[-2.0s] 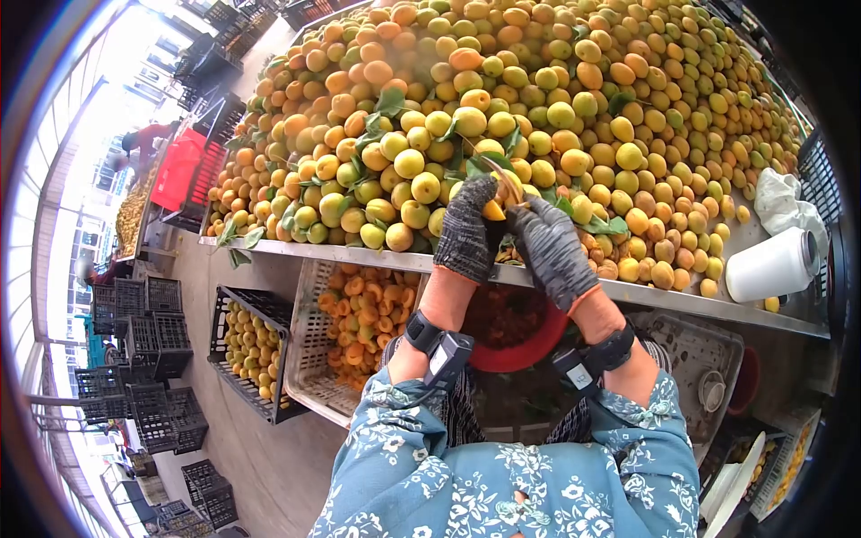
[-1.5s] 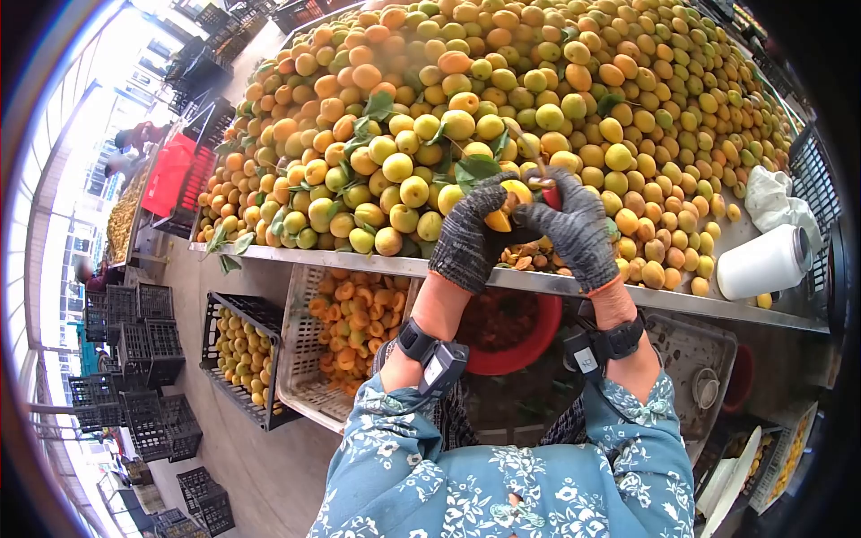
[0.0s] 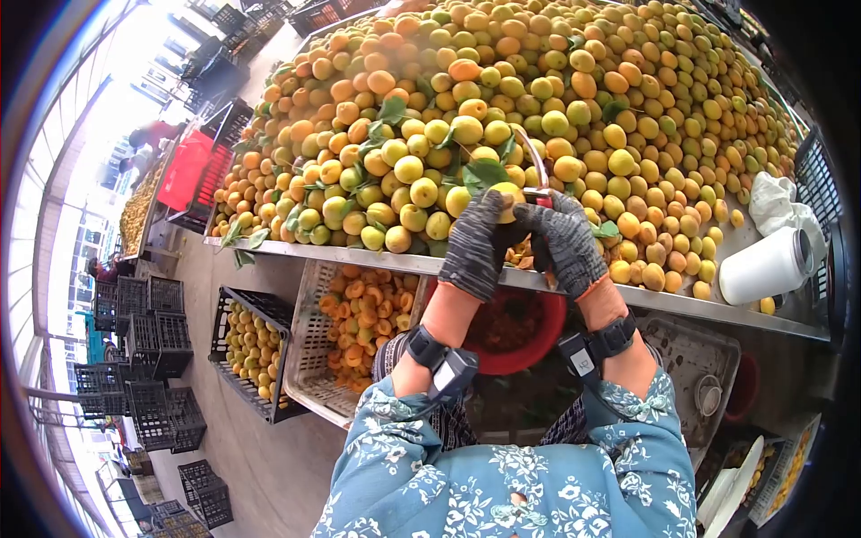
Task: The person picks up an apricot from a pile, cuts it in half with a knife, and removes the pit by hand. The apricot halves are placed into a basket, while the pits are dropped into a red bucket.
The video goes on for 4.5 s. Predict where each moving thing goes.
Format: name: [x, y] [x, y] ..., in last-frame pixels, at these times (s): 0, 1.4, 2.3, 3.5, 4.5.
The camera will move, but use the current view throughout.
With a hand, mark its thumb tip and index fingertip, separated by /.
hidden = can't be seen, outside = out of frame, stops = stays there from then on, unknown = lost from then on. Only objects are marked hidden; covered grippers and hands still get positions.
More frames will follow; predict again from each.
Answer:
curved knife with red handle: [542, 186] [596, 170] [626, 179] [506, 224] [546, 189]
yellow apricot: [506, 202] [542, 243] [555, 248] [502, 251] [492, 248]
left hand: [502, 195]/[511, 188] [531, 213]/[546, 220] [538, 229]/[542, 226] [486, 190]/[519, 207] [469, 190]/[492, 205]
right hand: [524, 214]/[517, 205] [545, 179]/[551, 179] [606, 169]/[593, 185] [496, 244]/[498, 219] [523, 226]/[520, 224]

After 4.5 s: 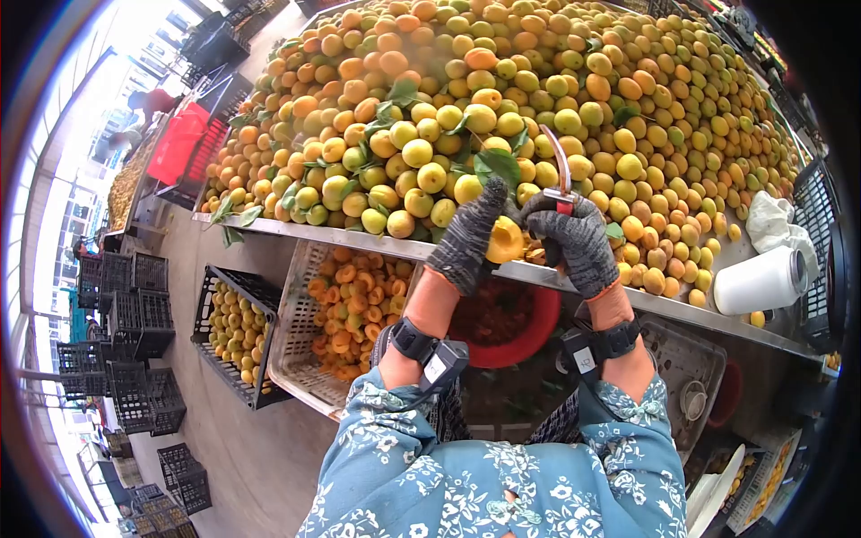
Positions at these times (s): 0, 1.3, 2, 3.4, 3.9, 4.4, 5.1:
curved knife with red handle: [565, 186] [564, 186] [557, 212] [539, 183] [525, 194] [532, 195] [521, 197]
orange apricot: [393, 63] [393, 63] [391, 41] [479, 169] [480, 172] [489, 179] [489, 178]
left hand: [484, 178]/[505, 196] [391, 152]/[387, 124] [407, 68]/[393, 46] [496, 191]/[479, 144] [488, 190]/[484, 150] [501, 198]/[497, 155] [483, 180]/[500, 157]
right hand: [540, 220]/[536, 217] [538, 213]/[533, 207] [533, 238]/[541, 227] [542, 197]/[531, 200] [528, 208]/[521, 207] [536, 207]/[526, 213] [521, 222]/[521, 213]

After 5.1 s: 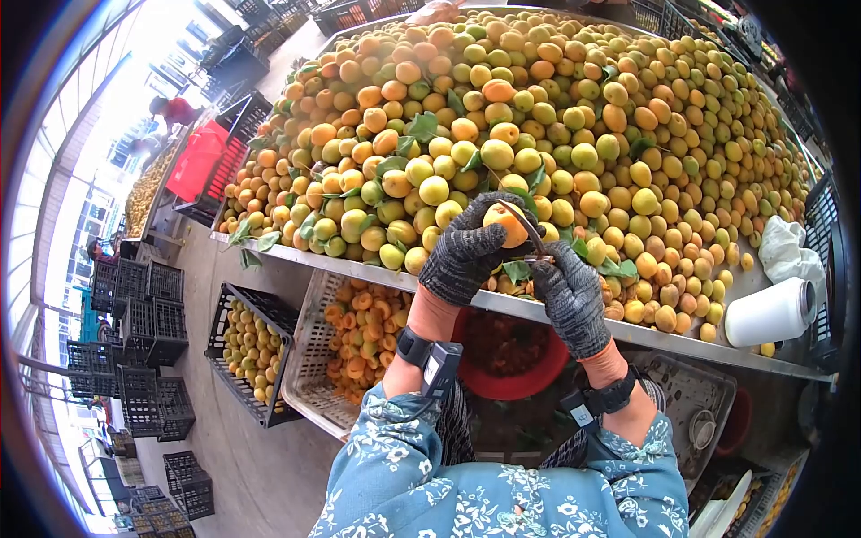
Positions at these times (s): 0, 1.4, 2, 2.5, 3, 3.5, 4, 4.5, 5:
curved knife with red handle: [537, 242] [537, 210] [538, 211] [543, 224] [547, 238] [596, 221] [632, 218] [583, 246] [587, 227]
orange apricot: [506, 225] [527, 227] [528, 223] [518, 234] [493, 217] [559, 260] [568, 249] [545, 264] [545, 282]
left hand: [500, 230]/[518, 203] [518, 215]/[531, 204] [509, 210]/[526, 204] [506, 218]/[516, 211] [482, 209]/[489, 200] [553, 251]/[557, 232] [546, 257]/[555, 229] [529, 238]/[542, 224] [541, 256]/[548, 242]
right hand: [536, 267]/[536, 258] [535, 256]/[539, 244] [535, 257]/[543, 243] [528, 264]/[539, 253] [552, 265]/[551, 258] [569, 261]/[563, 234] [608, 242]/[590, 217] [562, 278]/[555, 245] [571, 252]/[572, 241]

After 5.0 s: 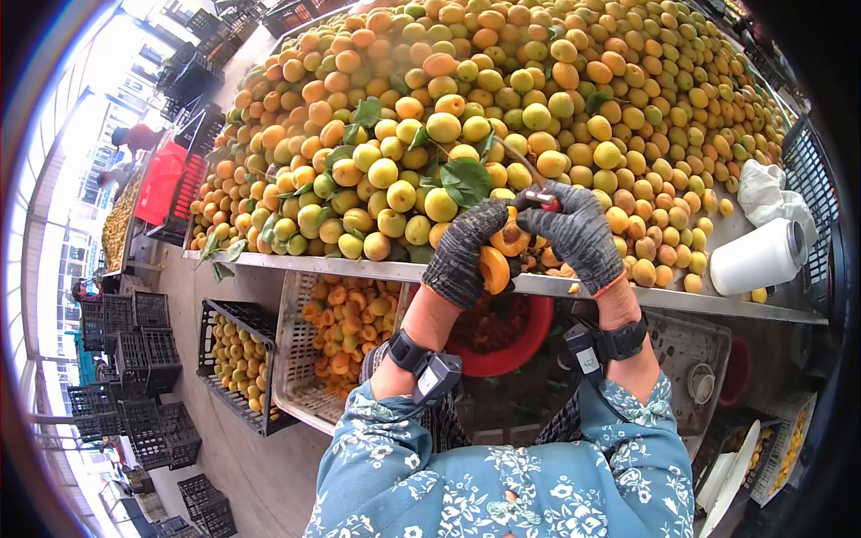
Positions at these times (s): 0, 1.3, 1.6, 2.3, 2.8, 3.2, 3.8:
curved knife with red handle: [540, 186] [529, 186] [617, 160] [665, 177] [630, 173] [580, 167] [514, 202]
orange apricot: [503, 249] [510, 263] [515, 251] [548, 271] [538, 265] [521, 248] [476, 253]
left hand: [496, 223]/[504, 208] [503, 215]/[512, 203] [512, 228]/[520, 209] [542, 239]/[549, 234] [533, 231]/[539, 232] [506, 212]/[518, 209] [461, 218]/[469, 202]
right hand: [525, 214]/[526, 202] [509, 212]/[508, 199] [581, 177]/[569, 178] [629, 170]/[616, 180] [616, 162]/[604, 177] [548, 189]/[551, 184] [497, 230]/[498, 209]

